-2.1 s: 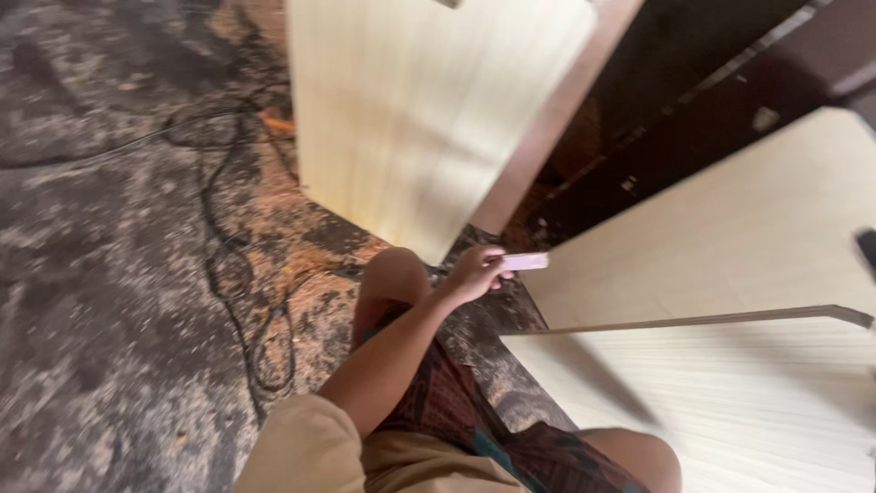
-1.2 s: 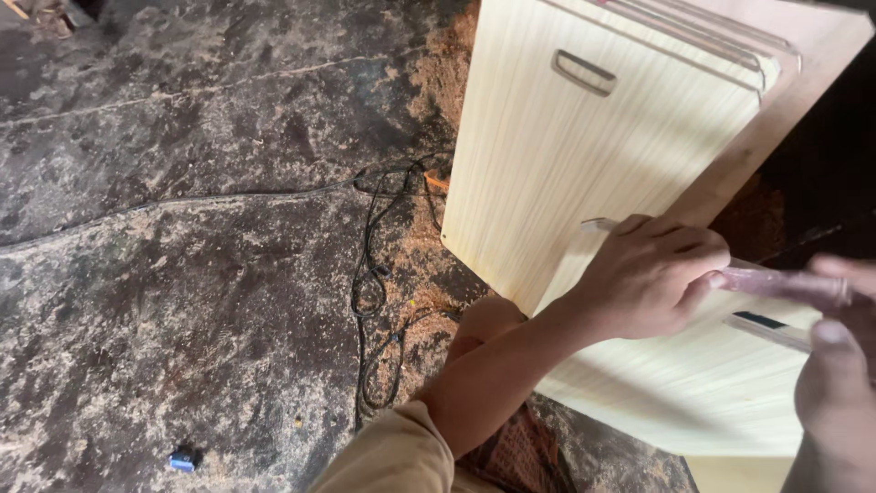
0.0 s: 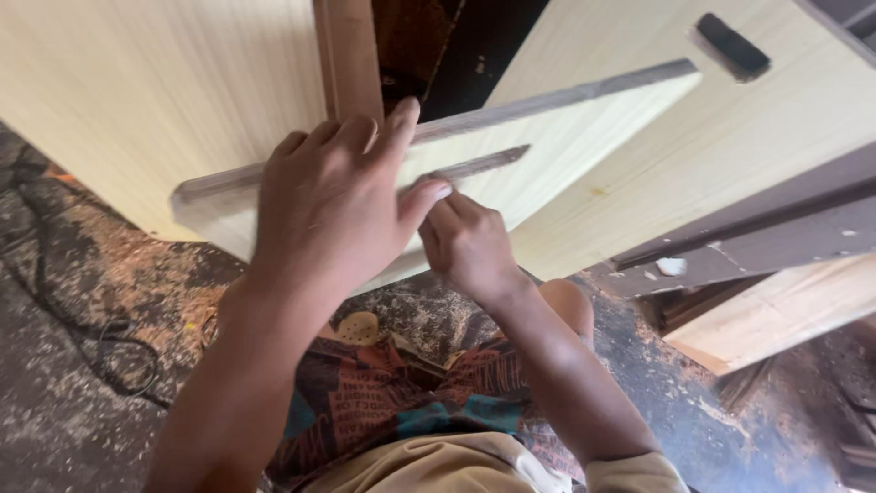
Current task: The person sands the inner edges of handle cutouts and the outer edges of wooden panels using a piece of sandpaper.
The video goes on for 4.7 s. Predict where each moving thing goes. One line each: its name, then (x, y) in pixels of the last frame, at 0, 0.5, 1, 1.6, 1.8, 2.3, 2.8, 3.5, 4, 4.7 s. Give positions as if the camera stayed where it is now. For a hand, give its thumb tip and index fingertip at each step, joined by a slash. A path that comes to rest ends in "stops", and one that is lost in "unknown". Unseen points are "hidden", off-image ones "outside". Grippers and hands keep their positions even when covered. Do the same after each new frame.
folded reddish-brown sandpaper: (488, 206) (506, 184) (514, 182) (502, 186) (472, 191) (441, 197) (496, 179) (443, 207) (446, 211) (438, 220)
pale wooden panel with handle cutout: (438, 185) (449, 204) (451, 199) (446, 202) (450, 194) (454, 193) (452, 196) (450, 196) (462, 193) (463, 205)
left hand: (424, 182)/(386, 129) (448, 171)/(403, 167) (448, 158)/(399, 160) (444, 156)/(397, 161) (447, 156)/(396, 156) (443, 156)/(399, 143) (449, 161)/(402, 144) (441, 171)/(398, 159) (448, 168)/(401, 173) (445, 161)/(396, 164)
right hand: (433, 202)/(431, 209) (493, 212)/(474, 210) (470, 237)/(453, 210) (492, 203)/(496, 173) (470, 211)/(476, 185) (451, 215)/(454, 192) (480, 194)/(483, 171) (480, 216)/(465, 208) (451, 249)/(444, 208) (433, 236)/(417, 204)

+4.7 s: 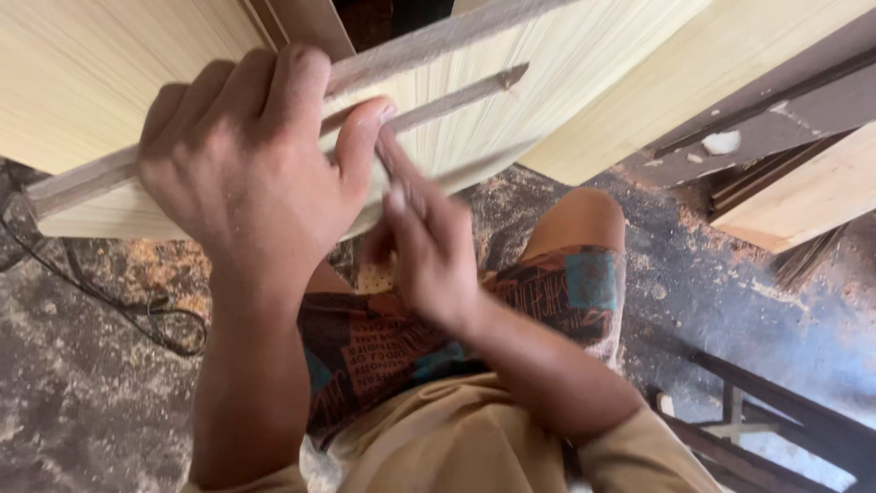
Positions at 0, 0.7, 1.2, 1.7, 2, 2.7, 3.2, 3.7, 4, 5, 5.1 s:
folded reddish-brown sandpaper: (390, 162) (401, 146) (411, 137) (378, 118) (397, 123) (419, 137) (427, 132) (437, 126) (499, 87) (393, 134) (387, 154)
pale wooden panel with handle cutout: (404, 137) (386, 137) (380, 123) (368, 132) (371, 135) (394, 134) (387, 128) (395, 129) (396, 127) (402, 139) (405, 133)
left hand: (365, 83)/(303, 101) (370, 77)/(302, 96) (345, 74)/(292, 80) (310, 48)/(276, 64) (346, 62)/(281, 49) (367, 77)/(308, 83) (360, 68)/(300, 69) (384, 69)/(317, 59) (361, 61)/(313, 53) (361, 68)/(309, 49) (362, 74)/(311, 62)
right hand: (386, 183)/(363, 147) (446, 158)/(408, 141) (458, 164)/(412, 133) (410, 103)/(366, 88) (429, 126)/(384, 102) (496, 120)/(446, 88) (503, 101)/(453, 70) (498, 109)/(440, 78) (529, 100)/(469, 62) (378, 131)/(351, 125) (380, 158)/(361, 126)

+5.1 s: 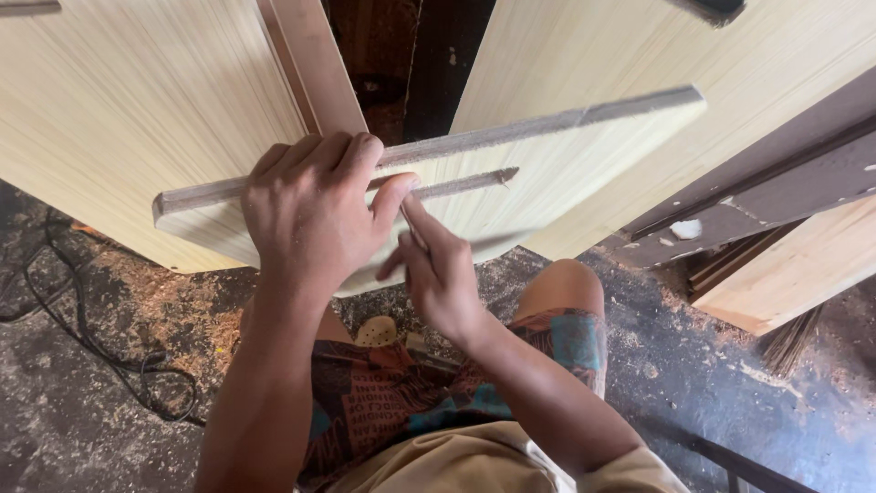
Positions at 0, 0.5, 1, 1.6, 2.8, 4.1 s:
folded reddish-brown sandpaper: (413, 226) (399, 239) (404, 230) (407, 219) (433, 204) (453, 203)
left hand: (404, 170)/(368, 160) (386, 164)/(357, 173) (395, 168)/(363, 163) (384, 159)/(351, 171) (385, 160)/(341, 170) (395, 164)/(356, 161)
right hand: (408, 229)/(395, 204) (388, 214)/(371, 218) (397, 237)/(388, 200) (398, 237)/(388, 197) (466, 189)/(427, 181) (478, 198)/(450, 185)

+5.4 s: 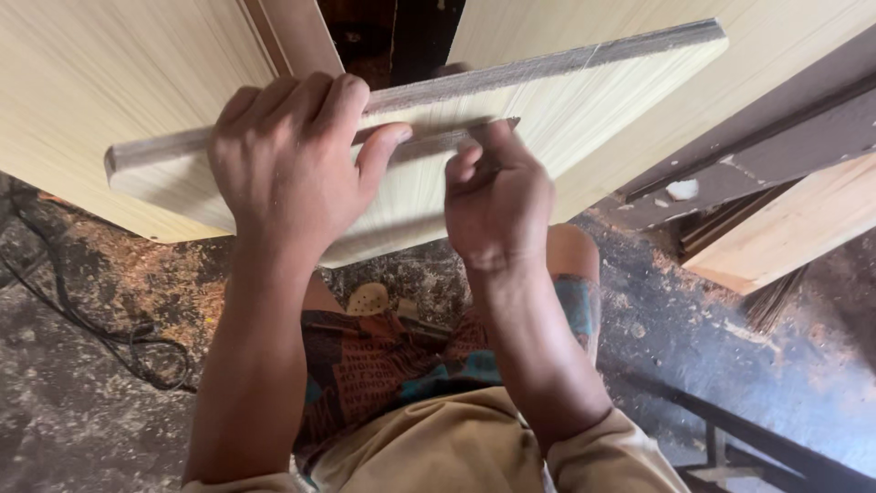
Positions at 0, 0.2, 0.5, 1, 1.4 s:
folded reddish-brown sandpaper: (482, 137) (418, 171) (413, 179) (444, 205) (433, 161)
pale wooden panel with handle cutout: (418, 171) (411, 167) (396, 173) (394, 193) (387, 167)
left hand: (386, 124)/(341, 118) (371, 111)/(336, 109) (390, 174)/(376, 147) (447, 237)/(419, 170) (455, 158)/(440, 114)
right hand: (476, 142)/(447, 132) (444, 171)/(415, 149) (445, 196)/(417, 156) (482, 171)/(497, 132) (398, 109)/(469, 85)

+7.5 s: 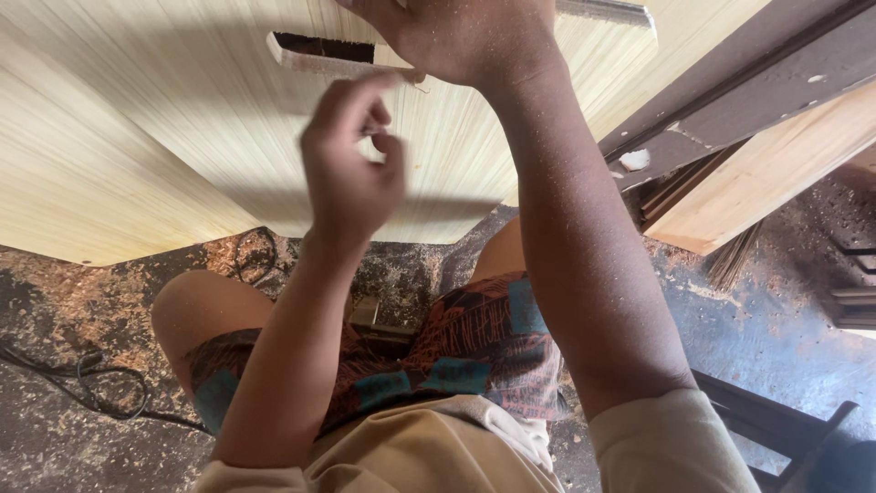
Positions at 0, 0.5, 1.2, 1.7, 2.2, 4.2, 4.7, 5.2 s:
folded reddish-brown sandpaper: hidden (371, 88) (377, 111) (383, 94) (402, 69) (406, 103) (380, 107) (369, 138)
left hand: (386, 118)/(390, 84) (384, 63)/(387, 76) (352, 117)/(364, 120) (365, 118)/(370, 104) (406, 92)/(410, 63) (396, 127)/(403, 77) (388, 115)/(386, 91) (356, 187)/(356, 140)

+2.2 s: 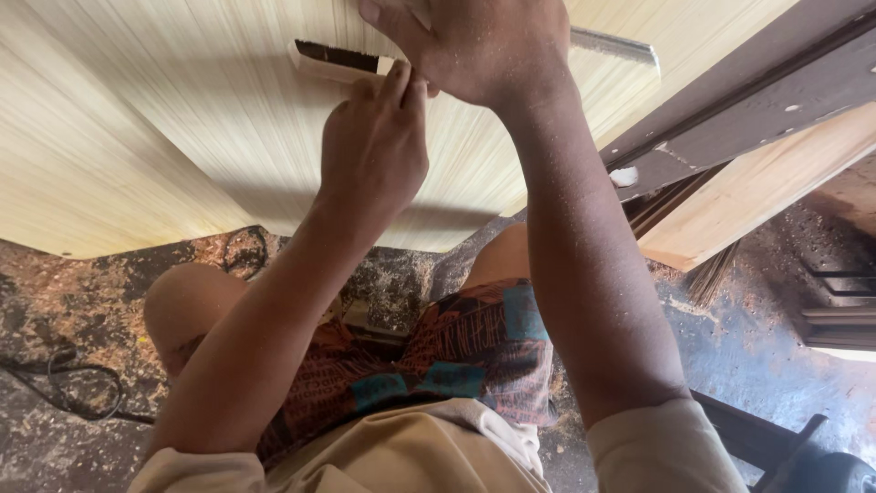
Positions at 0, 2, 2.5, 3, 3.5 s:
folded reddish-brown sandpaper: (408, 79) (412, 113) (385, 115) (376, 146) (400, 127)
left hand: (411, 101)/(416, 73) (402, 136)/(411, 88) (394, 123)/(392, 99) (362, 194)/(364, 148) (400, 137)/(392, 102)
right hand: (371, 5)/outside (360, 22)/outside (329, 37)/(356, 27) (338, 28)/outside (344, 38)/(377, 14)

